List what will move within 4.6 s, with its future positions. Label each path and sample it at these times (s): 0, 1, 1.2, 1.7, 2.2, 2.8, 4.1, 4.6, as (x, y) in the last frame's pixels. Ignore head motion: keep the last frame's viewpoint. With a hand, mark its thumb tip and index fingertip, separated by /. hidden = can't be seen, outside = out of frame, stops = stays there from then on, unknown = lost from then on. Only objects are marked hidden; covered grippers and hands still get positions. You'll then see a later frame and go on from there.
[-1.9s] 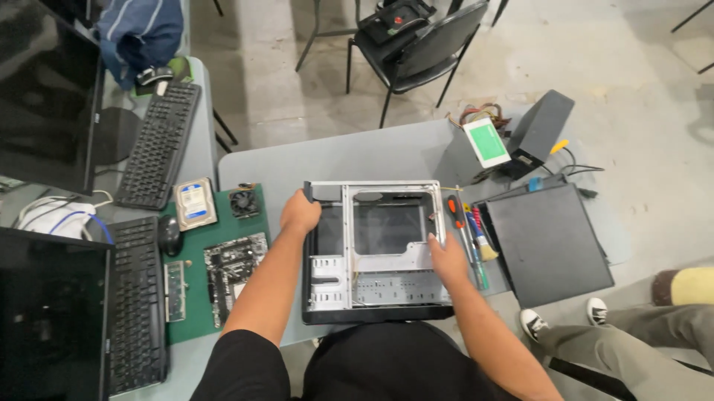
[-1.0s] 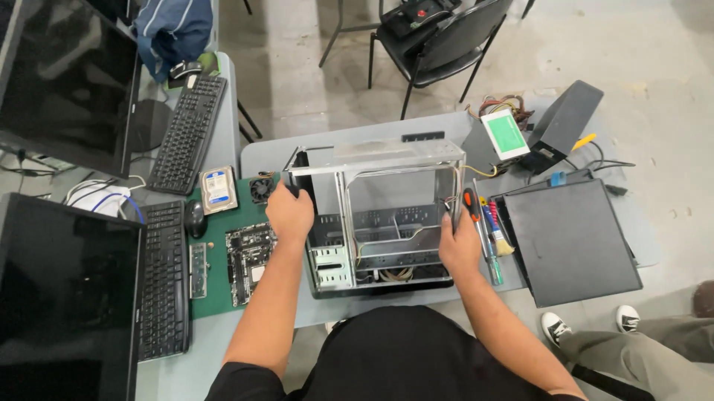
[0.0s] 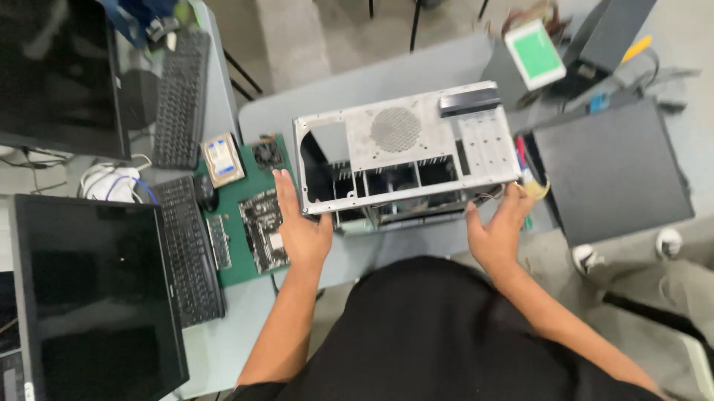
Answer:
open metal computer case: (404, 156) (406, 167) (413, 160) (436, 175) (417, 173) (408, 188) stops
left hand: (313, 202)/(277, 169) (295, 211)/(300, 185) (300, 132)/(310, 133) (342, 175)/(334, 194) (383, 249)/(355, 255) (387, 278)/(367, 279) (350, 225)/(337, 218) (331, 225)/(328, 216)
right hand: (473, 205)/(506, 184) (466, 203)/(475, 185) (457, 196)/(471, 177) (502, 204)/(494, 187) (508, 222)/(474, 220) (487, 236)/(471, 246) (479, 208)/(491, 207) (486, 198)/(488, 210)

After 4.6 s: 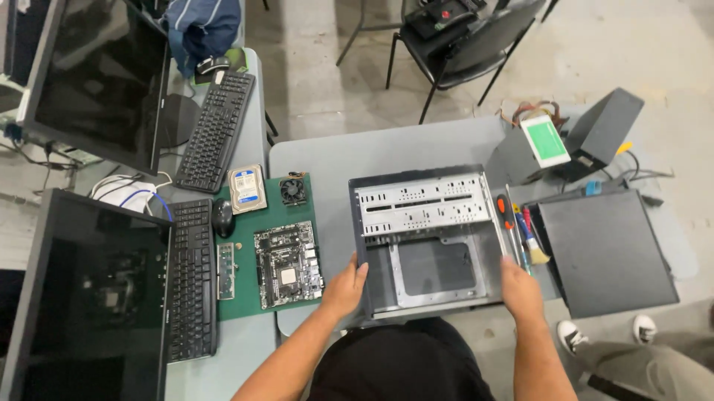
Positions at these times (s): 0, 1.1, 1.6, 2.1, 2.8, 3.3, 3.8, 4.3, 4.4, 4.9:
metal I/O shield plate: (225, 271) (225, 271) (225, 271) (225, 271) (225, 271) (218, 264) (223, 263) (223, 260) (219, 257) (225, 257)
blue-handled paintbrush: (529, 237) (542, 234) (537, 235) (531, 246) (521, 246) (524, 246) (528, 249) (528, 250) (529, 250) (535, 255)
left hand: (365, 264)/(356, 256) (371, 259)/(355, 262) (317, 277)/(323, 277) (280, 266)/(247, 266) (258, 264)/(247, 261) (233, 286)/(219, 280) (223, 286)/(223, 288) (223, 285)/(218, 285) (222, 284)/(217, 284) (243, 268)/(238, 268)
right hand: (506, 258)/(503, 270) (517, 256)/(529, 250) (515, 261)/(524, 257) (504, 278)/(515, 267) (506, 273)/(509, 269) (504, 270)/(511, 271) (505, 274)/(509, 273) (504, 276)/(508, 273) (507, 277)/(510, 274) (509, 280)/(513, 276)

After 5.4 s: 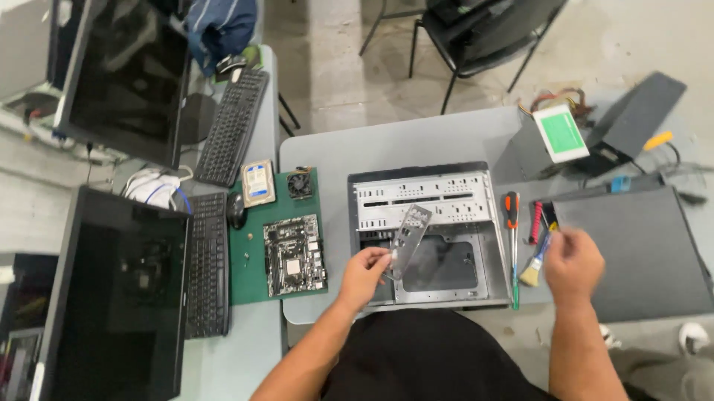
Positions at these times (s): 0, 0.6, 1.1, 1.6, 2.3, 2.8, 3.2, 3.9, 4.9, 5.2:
metal I/O shield plate: (408, 241) (413, 249) (432, 195) (425, 282) (428, 298) (424, 299) (428, 305) (427, 307) stops
left hand: (387, 256)/(390, 254) (379, 241)/(390, 238) (388, 286)/(388, 287) (410, 281)/(406, 274) (429, 297)/(415, 305) (424, 300)/(411, 304) (419, 300)/(411, 306) (415, 288)/(411, 298) (406, 290)/(402, 298) (408, 288)/(405, 299)
right hand: (554, 239)/(553, 240) (420, 262)/(411, 241) (431, 208)/(432, 178) (432, 291)/(428, 280) (436, 301)/(432, 298) (435, 299)/(430, 297) (442, 293)/(436, 300) (442, 289)/(442, 301) (435, 291)/(426, 298) (439, 301)/(437, 301)

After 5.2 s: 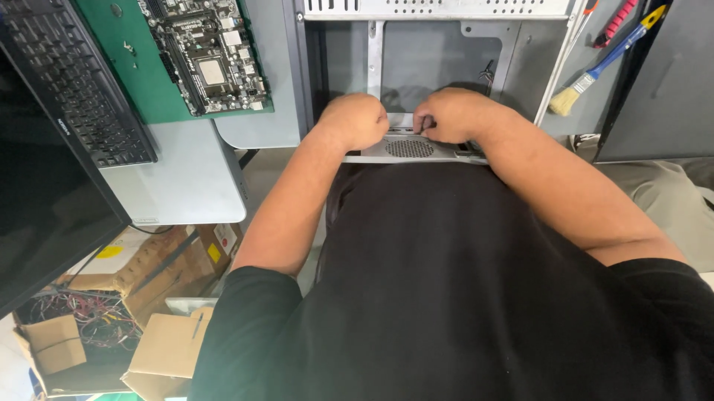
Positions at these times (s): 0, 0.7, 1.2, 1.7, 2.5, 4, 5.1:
metal I/O shield plate: (400, 131) (396, 128) (394, 128) (399, 124) (397, 126) (393, 119) (398, 108)
left hand: (382, 121)/(376, 132) (378, 108)/(376, 118) (386, 126)/(375, 130) (386, 126)/(379, 120) (387, 124)/(377, 116) (388, 123)/(371, 115) (391, 105)/(378, 95)
right hand: (424, 134)/(420, 133) (419, 131)/(422, 128) (412, 139)/(409, 137) (415, 126)/(420, 124) (410, 113)/(422, 113) (401, 119)/(414, 115) (409, 127)/(405, 103)

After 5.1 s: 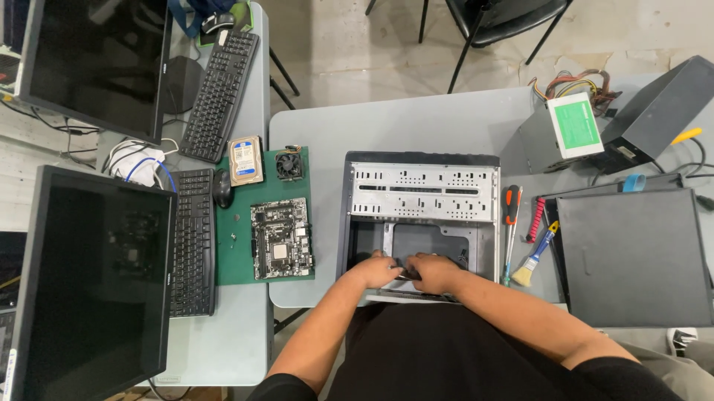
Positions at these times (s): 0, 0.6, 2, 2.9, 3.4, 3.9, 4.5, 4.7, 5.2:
metal I/O shield plate: (406, 274) (403, 284) (411, 296) (409, 296) (405, 293) (416, 291) (420, 294) stops
left hand: (401, 270)/(392, 268) (401, 280)/(391, 284) (397, 282)/(387, 289) (398, 284)/(388, 290) (398, 283)/(388, 289) (400, 278)/(387, 290) (405, 283)/(397, 286) (404, 286)/(398, 287) (411, 280)/(404, 284)
right hand: (415, 285)/(411, 270) (411, 291)/(408, 289) (420, 281)/(431, 291) (420, 286)/(435, 291) (417, 286)/(428, 290) (466, 239)/(469, 219) (535, 248)/(529, 238) (540, 266)/(536, 257) (533, 277)/(529, 268)

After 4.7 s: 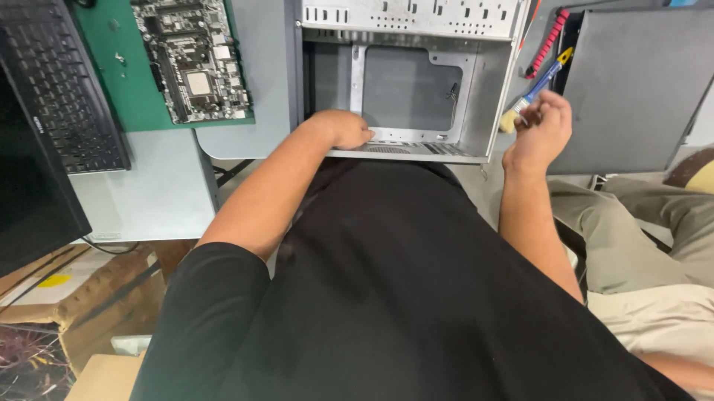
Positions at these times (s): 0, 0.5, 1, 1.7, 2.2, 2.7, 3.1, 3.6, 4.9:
black motherboard: (192, 59) (192, 59) (192, 59) (184, 56) (184, 57) (173, 63) (101, 51) (374, 46) (404, 99)
left hand: (371, 132)/(362, 133) (381, 126)/(372, 130) (190, 41)/(204, 49) (150, 74)/(144, 78) (151, 74)/(129, 63) (140, 81)/(132, 72) (40, 88)/(18, 72) (291, 66)/(292, 51) (355, 59)/(340, 55)
right hand: (544, 108)/(544, 95) (531, 122)/(530, 110) (470, 186)/(475, 177) (467, 173)/(443, 170) (485, 150)/(472, 150) (489, 169)/(475, 165) (589, 156)/(576, 162) (427, 113)/(434, 86) (440, 72)/(448, 55)

